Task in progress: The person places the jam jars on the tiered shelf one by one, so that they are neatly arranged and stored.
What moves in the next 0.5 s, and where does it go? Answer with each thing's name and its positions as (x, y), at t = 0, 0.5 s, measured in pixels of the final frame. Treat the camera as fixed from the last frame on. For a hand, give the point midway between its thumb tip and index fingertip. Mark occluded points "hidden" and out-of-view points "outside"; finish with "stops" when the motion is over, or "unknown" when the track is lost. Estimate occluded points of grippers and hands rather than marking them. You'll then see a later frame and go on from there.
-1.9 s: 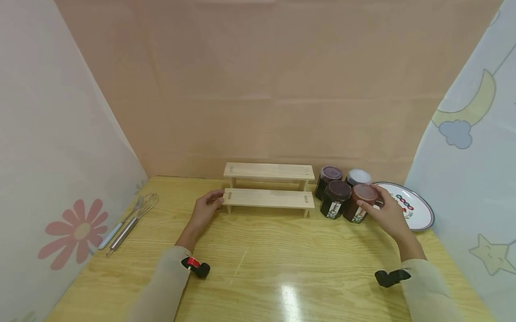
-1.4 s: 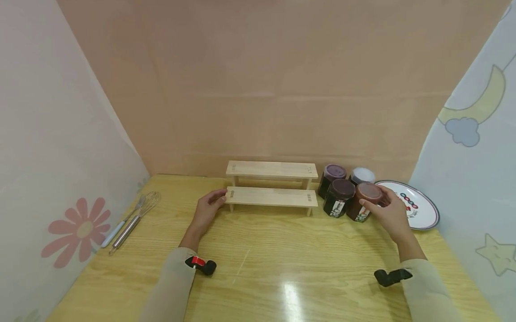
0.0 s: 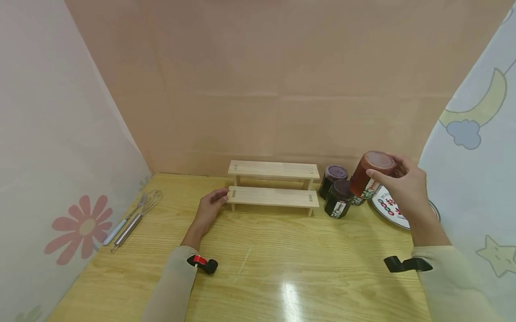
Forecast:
red jam jar: (372, 175) (332, 174)
right hand: (384, 163) (341, 161)

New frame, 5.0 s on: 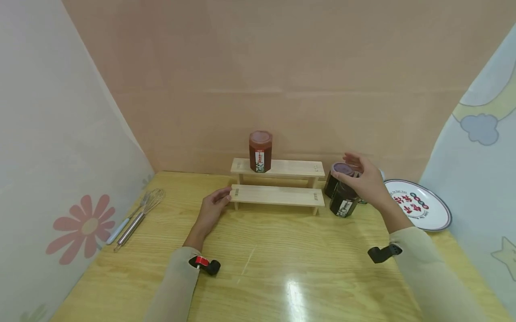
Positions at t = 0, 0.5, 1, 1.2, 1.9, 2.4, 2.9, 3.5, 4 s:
dark jam jar with pale blue lid: hidden (368, 184) (368, 185) (367, 185) (376, 179) (381, 163) (376, 159) (352, 156) (334, 156)
right hand: (346, 162) (380, 165) (380, 174) (379, 175) (388, 169) (396, 151) (390, 146) (364, 142) (344, 142)

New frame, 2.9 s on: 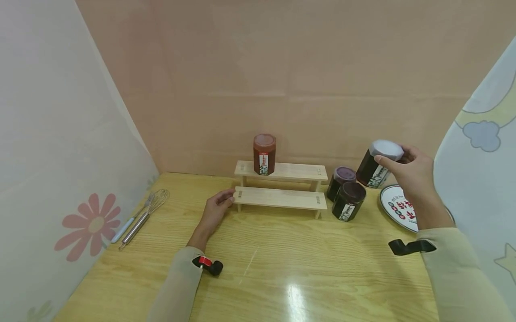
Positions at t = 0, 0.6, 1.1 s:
dark jam jar with pale blue lid: (379, 164) (355, 160) (337, 160)
right hand: (393, 150) (367, 146) (347, 146)

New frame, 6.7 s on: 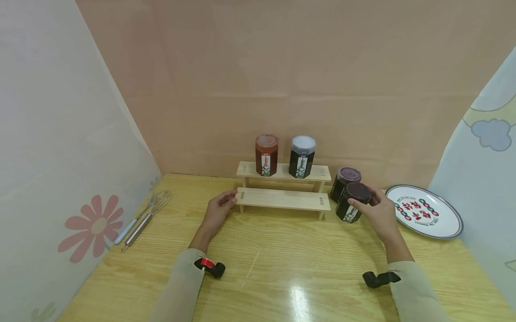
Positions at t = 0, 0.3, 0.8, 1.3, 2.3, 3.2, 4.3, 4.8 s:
dark jam jar with dark brown lid: (352, 202) (354, 202) (357, 198) (346, 194) (299, 191) (291, 190) (268, 186) (266, 184)
right hand: (364, 193) (366, 193) (369, 187) (356, 183) (303, 180) (302, 179) (277, 177) (274, 175)

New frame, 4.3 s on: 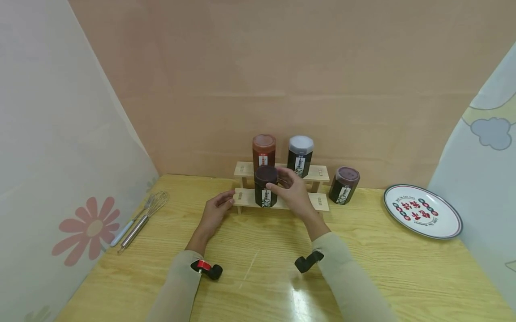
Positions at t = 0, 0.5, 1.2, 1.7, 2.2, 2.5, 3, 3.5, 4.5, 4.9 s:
right hand: (275, 177) (272, 176) (276, 176) (329, 167) (357, 168) (359, 170) (356, 174) (354, 175) (360, 175) (360, 176)

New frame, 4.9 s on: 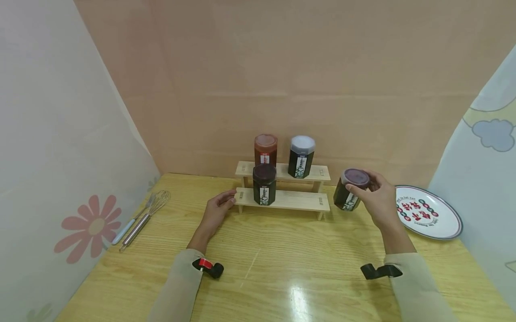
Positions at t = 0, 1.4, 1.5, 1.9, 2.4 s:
dark jam jar with purple lid: (351, 190) (306, 191) stops
right hand: (361, 177) (312, 179) stops

